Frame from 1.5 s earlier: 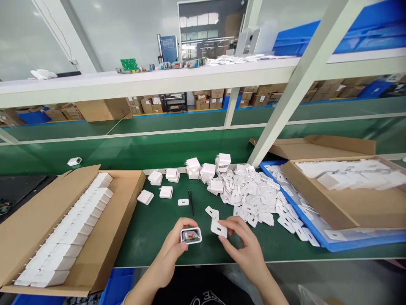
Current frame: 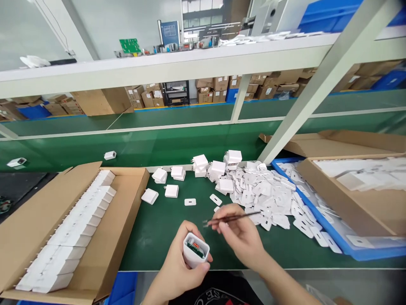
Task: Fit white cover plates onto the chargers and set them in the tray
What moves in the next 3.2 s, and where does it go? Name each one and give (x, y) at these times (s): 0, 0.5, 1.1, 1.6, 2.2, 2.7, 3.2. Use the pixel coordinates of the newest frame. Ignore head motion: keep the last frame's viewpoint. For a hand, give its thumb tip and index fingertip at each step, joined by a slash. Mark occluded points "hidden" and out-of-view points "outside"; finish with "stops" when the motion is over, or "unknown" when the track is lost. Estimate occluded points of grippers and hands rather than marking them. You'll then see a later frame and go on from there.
white charger: (195, 250) (204, 262) (206, 264) (206, 264) (205, 262) (205, 260) (199, 251)
black tweezers: (232, 218) (244, 264) (249, 266) (247, 265) (245, 260) (244, 255) (257, 240)
left hand: (211, 265)/(197, 241) (216, 281)/(206, 249) (217, 283)/(209, 250) (217, 283)/(209, 251) (216, 280)/(208, 249) (216, 276)/(207, 248) (209, 257)/(200, 241)
right hand: (221, 220)/(218, 217) (223, 264)/(223, 260) (226, 265)/(225, 260) (225, 264)/(224, 261) (223, 260)/(222, 255) (225, 257)/(225, 253) (233, 236)/(230, 236)

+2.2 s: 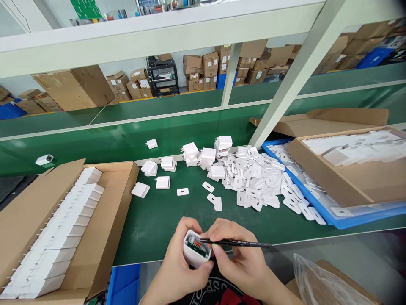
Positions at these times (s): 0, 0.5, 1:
white charger: (197, 249) (197, 247) (191, 239)
black tweezers: (235, 243) (233, 239) (246, 222)
left hand: (208, 265)/(199, 237) (208, 261)/(198, 235) (201, 244)/(191, 229)
right hand: (213, 246)/(210, 242) (215, 243)/(214, 239) (223, 221)/(219, 221)

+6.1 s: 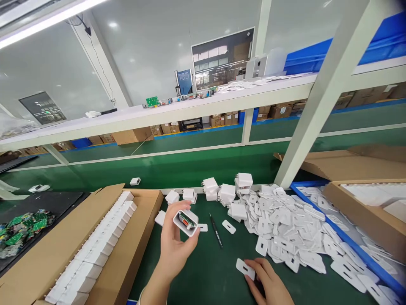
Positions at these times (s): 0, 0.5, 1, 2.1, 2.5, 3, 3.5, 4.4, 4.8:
white charger: (186, 222) (218, 268) (221, 263) (223, 250) (216, 252) (141, 195) (135, 194) (139, 201) (139, 201)
white charger: hidden (183, 215) (183, 215) (183, 215) (183, 215) (183, 215) (183, 215) (202, 255) (210, 270)
white cover plate: (246, 269) (223, 269) (217, 259) (221, 263) (218, 265) hidden hidden hidden hidden
white cover plate: (229, 226) (229, 226) (229, 226) (229, 226) (229, 226) (229, 226) (229, 226) (232, 248) (226, 266)
left hand: (195, 226)/(188, 210) (217, 275)/(222, 249) (207, 252)/(218, 250) (211, 254)/(221, 252) (219, 265)/(214, 241) (144, 197)/(141, 193) (147, 197)/(144, 193) (199, 258)/(213, 249) (209, 271)/(224, 266)
right hand: (247, 273)/(243, 265) (233, 276)/(227, 264) (232, 259)/(220, 248) (223, 260)/(224, 245) (220, 268)/(212, 249) (231, 253)/(229, 241) (221, 252)/(227, 232) (233, 253)/(233, 244) (227, 274)/(229, 261)

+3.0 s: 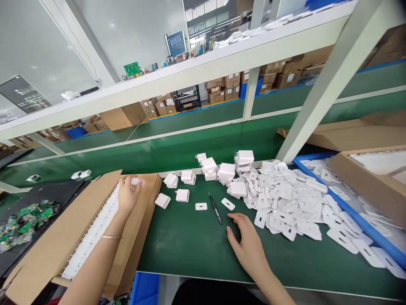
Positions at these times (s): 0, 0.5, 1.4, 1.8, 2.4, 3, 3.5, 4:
white charger: (182, 196) (182, 196) (200, 236) (208, 250) (210, 247) (211, 241) (212, 240) (209, 242)
white cover plate: (228, 203) (228, 203) (231, 224) (223, 246) (211, 248) (211, 245) (213, 246) (210, 249)
left hand: (141, 182)/(137, 178) (144, 182)/(141, 178) (196, 239)/(211, 228) (206, 252)/(222, 244) (207, 244)/(221, 241) (199, 240)/(217, 226) (209, 239)/(215, 224) (195, 237)/(205, 226)
right hand: (230, 227)/(228, 216) (220, 227)/(226, 209) (232, 228)/(232, 220) (226, 251)/(227, 241) (228, 247)/(220, 239) (213, 239)/(208, 232) (215, 234)/(211, 234) (213, 241)/(204, 232)

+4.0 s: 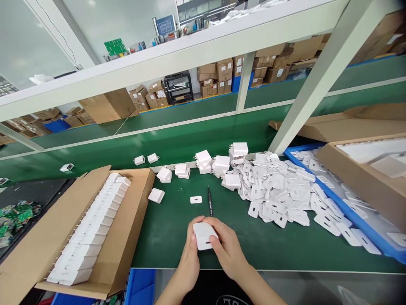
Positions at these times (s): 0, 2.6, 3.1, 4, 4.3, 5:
white charger: (153, 158) (201, 152) (176, 185) (194, 227) (208, 237) (210, 240)
white cover plate: hidden hidden hidden (228, 221) (228, 235) (214, 240)
left hand: (191, 231)/(200, 219) (203, 156)/(205, 149) (177, 185)/(175, 175) (200, 230)/(194, 214) (210, 241)/(211, 234) (213, 246)/(214, 227)

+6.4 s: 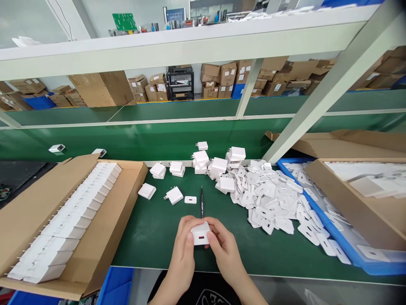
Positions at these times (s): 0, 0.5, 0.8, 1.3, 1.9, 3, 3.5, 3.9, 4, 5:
white charger: (200, 234) (201, 231) (200, 232) (194, 230) (162, 257) hidden hidden hidden hidden outside
white charger: (99, 152) (99, 152) (99, 152) (99, 152) (99, 152) (99, 152) (202, 142) (200, 129) (200, 128) hidden
white cover plate: (201, 237) (201, 234) (200, 234) (197, 239) (162, 274) hidden hidden hidden hidden hidden
white cover plate: hidden hidden hidden hidden hidden hidden (222, 206) (221, 211) (221, 211) (228, 219)
left hand: (189, 229)/(204, 225) (194, 228)/(205, 223) (195, 228)/(206, 223) (192, 230)/(193, 214) (154, 260)/(161, 227) unknown
right hand: (206, 230)/(199, 225) (206, 227)/(200, 223) (206, 227)/(200, 223) (196, 241)/(194, 225) (189, 260)/(183, 238) (221, 219)/(222, 208) (223, 218)/(219, 206) (224, 220)/(218, 217) (223, 220)/(218, 215) (231, 223)/(229, 221)

